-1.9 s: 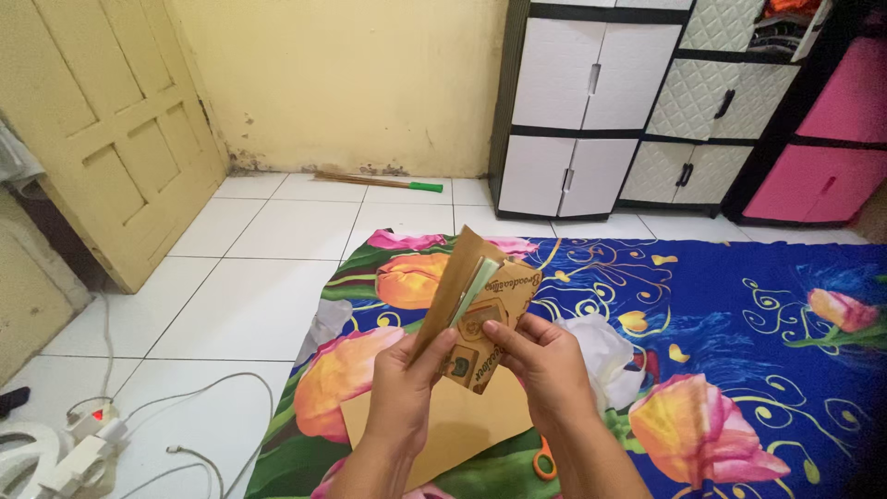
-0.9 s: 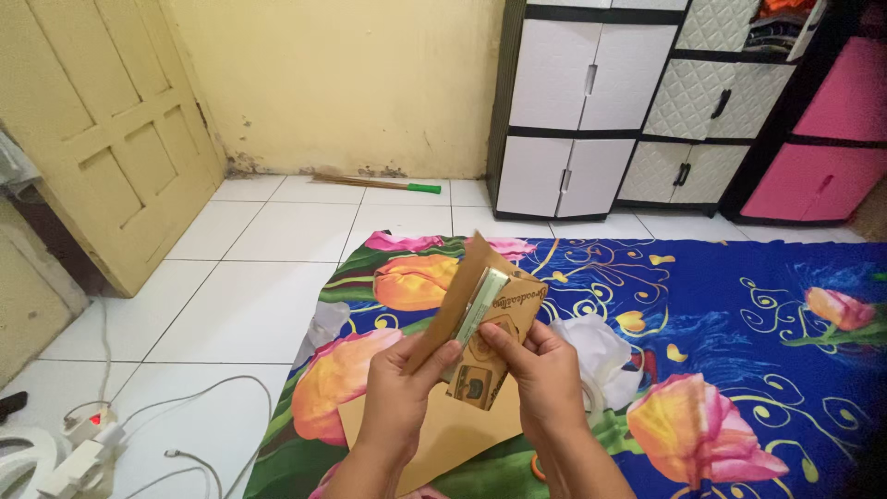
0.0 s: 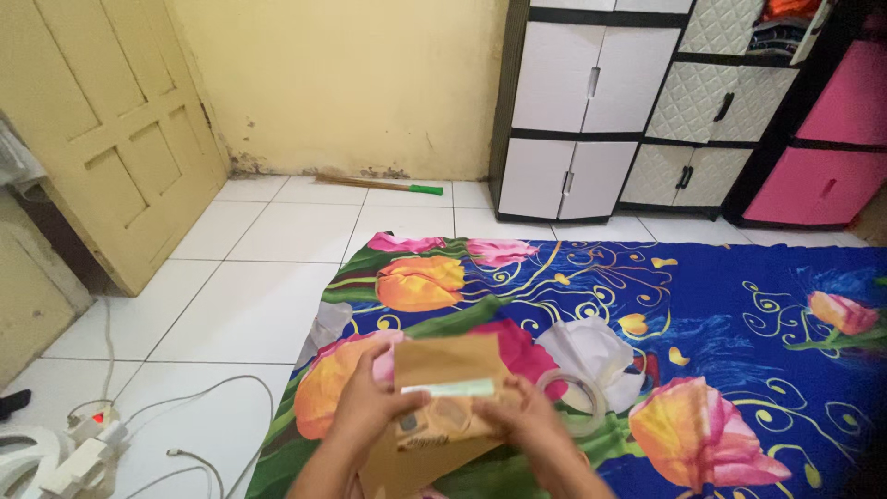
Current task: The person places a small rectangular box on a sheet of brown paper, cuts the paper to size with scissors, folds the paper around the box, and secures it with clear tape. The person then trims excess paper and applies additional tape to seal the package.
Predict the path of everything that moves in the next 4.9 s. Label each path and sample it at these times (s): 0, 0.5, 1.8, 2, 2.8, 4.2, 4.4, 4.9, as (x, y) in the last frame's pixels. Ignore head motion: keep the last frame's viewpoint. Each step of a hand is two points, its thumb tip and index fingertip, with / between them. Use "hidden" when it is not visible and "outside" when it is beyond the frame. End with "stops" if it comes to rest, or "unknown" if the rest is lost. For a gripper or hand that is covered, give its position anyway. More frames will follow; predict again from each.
small pale green box: (448, 392) (432, 423) (449, 403) (451, 405) (447, 405) (442, 413) (439, 417) (434, 419)
printed brown wrapping paper: (448, 409) (431, 442) (447, 425) (450, 427) (449, 425) (444, 434) (439, 440) (436, 441)
plain brown envelope: (437, 457) (437, 457) (437, 457) (437, 457) (383, 410) (436, 396) stops
left hand: (428, 397)/(393, 345) (413, 429)/(367, 388) (430, 429)/(410, 404) (430, 432)/(414, 408) (429, 484)/(429, 412) (423, 449)/(402, 395) (401, 448)/(383, 390) (406, 478)/(412, 429)
right hand: (480, 404)/(490, 381) (460, 432)/(497, 399) (467, 414)/(490, 406) (469, 416)/(492, 408) (470, 416)/(493, 411) (482, 436)/(488, 411) (481, 443)/(483, 421) (475, 440)/(481, 424)

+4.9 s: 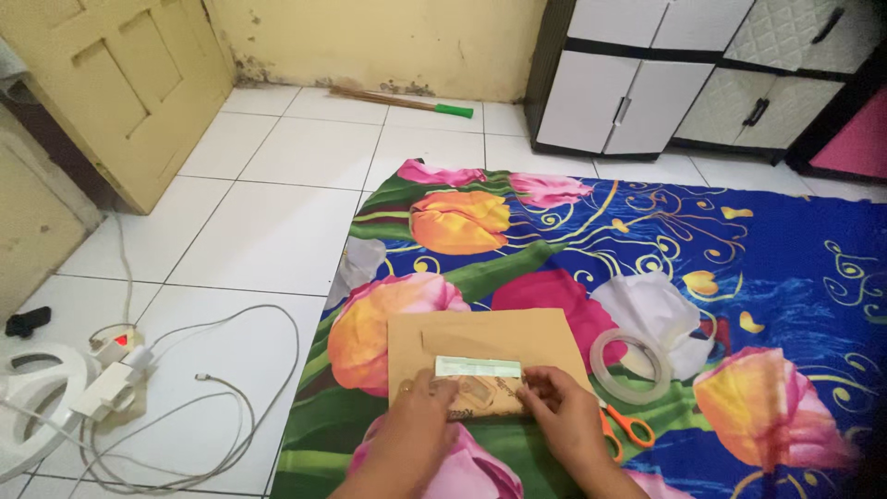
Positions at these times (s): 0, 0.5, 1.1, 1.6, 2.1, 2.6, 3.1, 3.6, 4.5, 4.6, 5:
small pale green box: (478, 371) (483, 366) (495, 367) (498, 367) (498, 349) (493, 353) (493, 350) (491, 342) (486, 300) (486, 298) (486, 311)
printed brown wrapping paper: (481, 395) (489, 391) (495, 395) (499, 394) (495, 375) (492, 379) (492, 374) (491, 363) (489, 315) (489, 312) (490, 326)
plain brown envelope: (485, 349) (485, 349) (498, 378) (498, 374) (499, 392) (495, 397) (495, 397) (491, 388) (491, 333) stops
left hand: (452, 434)/(457, 383) (455, 417)/(459, 378) (464, 414)/(462, 374) (470, 408)/(465, 367) (470, 401)/(464, 363) (472, 406)/(462, 362) (474, 399)/(463, 361) (475, 391)/(463, 350) (497, 372)/(477, 300) (497, 369)/(477, 299) (486, 366)/(466, 309)
right hand: (522, 395)/(527, 377) (535, 406)/(540, 387) (548, 439)/(541, 423) (524, 424)/(545, 383) (519, 402)/(526, 357) (517, 410)/(529, 357) (517, 401)/(523, 354) (515, 388)/(522, 346) (492, 349)/(513, 298) (491, 346)/(512, 296) (499, 359)/(518, 311)

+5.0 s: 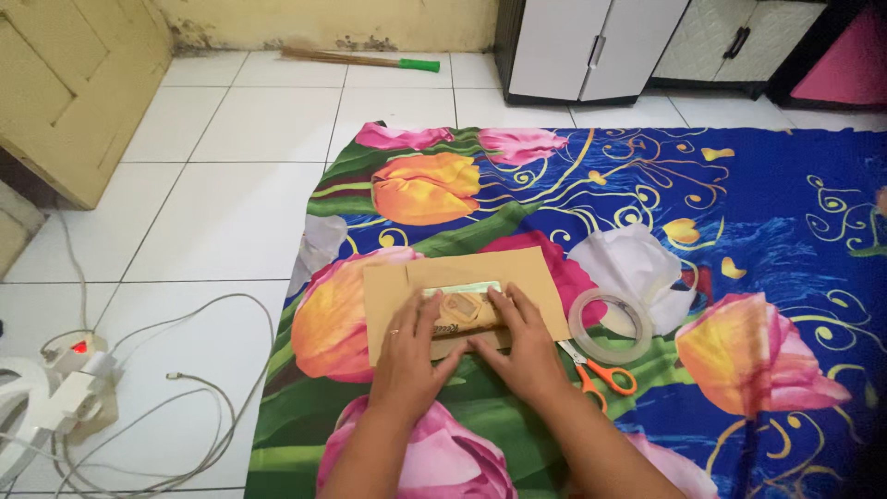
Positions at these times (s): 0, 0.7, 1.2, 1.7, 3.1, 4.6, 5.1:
small pale green box: (462, 291) (467, 320) stops
printed brown wrapping paper: (463, 309) (464, 355) stops
roll of clear tape: (610, 326) (610, 326) (605, 322) (489, 301) (512, 344) (504, 358) (509, 352)
left hand: (461, 352)/(435, 293) (506, 401)/(503, 371) (528, 390)/(527, 364) (405, 293)/(406, 263) (411, 263)/(420, 260) (473, 269)/(448, 196) (506, 281)/(475, 248)
right hand: (475, 343)/(492, 290) (594, 408)/(613, 376) (611, 357)/(610, 340) (527, 363)/(517, 336) (543, 395)/(639, 380) (511, 417)/(535, 397) (508, 419)/(521, 397)

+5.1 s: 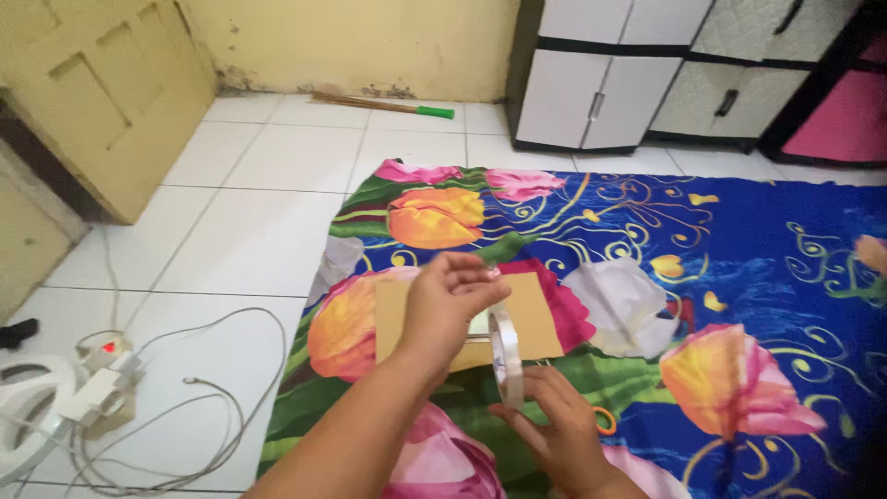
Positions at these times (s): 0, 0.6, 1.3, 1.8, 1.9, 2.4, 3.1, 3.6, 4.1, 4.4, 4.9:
roll of clear tape: (506, 358) (505, 350) (474, 328) (448, 328) (446, 326) (464, 323) (481, 319) (471, 317) (472, 315) (476, 314) (494, 341)
orange-handled scissors: (600, 417) (600, 417) (562, 411) (570, 419) (581, 417) (574, 419) (580, 414) (576, 415) (577, 416) (591, 403) (576, 306)
left hand: (503, 287)/(479, 260) (505, 287)/(516, 278) (495, 288)/(510, 258) (451, 275)/(470, 247) (447, 273)/(465, 245) (465, 290)/(476, 251) (480, 291)/(486, 244) (477, 290)/(490, 249) (478, 291)/(488, 246) (480, 294)/(488, 244) (494, 317)/(507, 262)
right hand: (501, 412)/(513, 391) (505, 406)/(509, 383) (579, 412)/(594, 401) (591, 435)/(604, 420) (601, 444)/(615, 427) (587, 429)/(603, 409) (575, 438)/(603, 417) (572, 438)/(598, 412) (579, 439)/(600, 413) (599, 426)/(614, 390) (604, 341)/(580, 311)

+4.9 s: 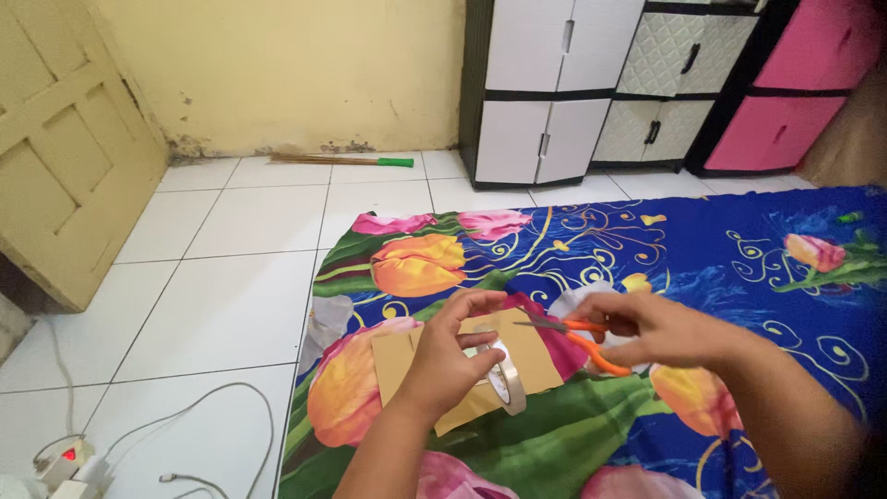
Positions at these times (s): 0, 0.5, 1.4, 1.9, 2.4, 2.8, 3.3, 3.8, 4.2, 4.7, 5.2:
roll of clear tape: (504, 377) (508, 392) (500, 389) (496, 430) (511, 382) (524, 411) (525, 408) (528, 410) (528, 406) (531, 407) (544, 396)
orange-handled scissors: (575, 333) (553, 332) (590, 318) (528, 378) (584, 366) (583, 356) (587, 355) (590, 358) (607, 352) (627, 422) (632, 416)
left hand: (500, 354)/(505, 301) (509, 348)/(513, 303) (505, 341)/(496, 276) (494, 331)/(442, 246) (525, 351)/(459, 226) (535, 351)/(483, 230) (533, 355)/(481, 229) (539, 363)/(496, 226) (527, 354)/(481, 233) (550, 369)/(497, 246) (538, 368)/(480, 259)
right hand: (600, 361)/(572, 336) (585, 351)/(550, 329) (571, 333)/(584, 284) (492, 384)/(517, 362) (558, 404)/(555, 335) (599, 408)/(584, 359) (603, 393)/(595, 363) (603, 417)/(594, 365) (614, 399)/(612, 350) (648, 430)/(652, 420) (539, 388)/(526, 361)

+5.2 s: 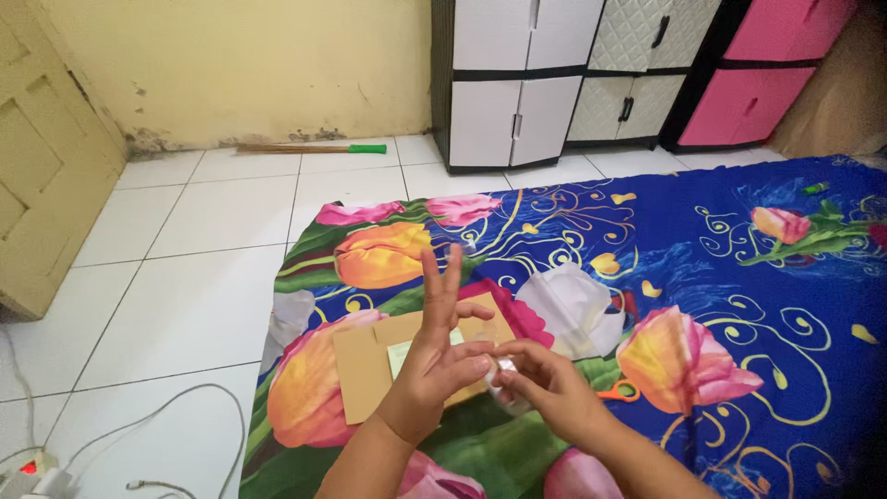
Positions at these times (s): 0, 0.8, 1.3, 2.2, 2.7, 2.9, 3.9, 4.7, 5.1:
small pale green box: (406, 356) (406, 356) (406, 356) (417, 334) (407, 325) (405, 325) (415, 323) (418, 334) (410, 342)
printed brown wrapping paper: (462, 388) (462, 388) (462, 388) (423, 375) (415, 354) (412, 353) (422, 347) (420, 354) (413, 362)
roll of clear tape: (504, 384) (589, 358) (605, 361) stops
left hand: (485, 360)/(426, 249) (376, 311)/(315, 260) (444, 323)/(409, 267) (397, 360)/(353, 285) (400, 368)/(373, 290) (398, 367)/(378, 292) (416, 362)/(405, 303) (430, 390)/(423, 339) (422, 399)/(434, 350)
right hand: (499, 377)/(487, 349) (579, 367)/(579, 318) (503, 359)/(491, 354) (461, 401)/(458, 336) (440, 349)/(449, 306) (439, 347)/(446, 309) (439, 347)/(454, 275) (439, 355)/(454, 280) (442, 360)/(450, 286)

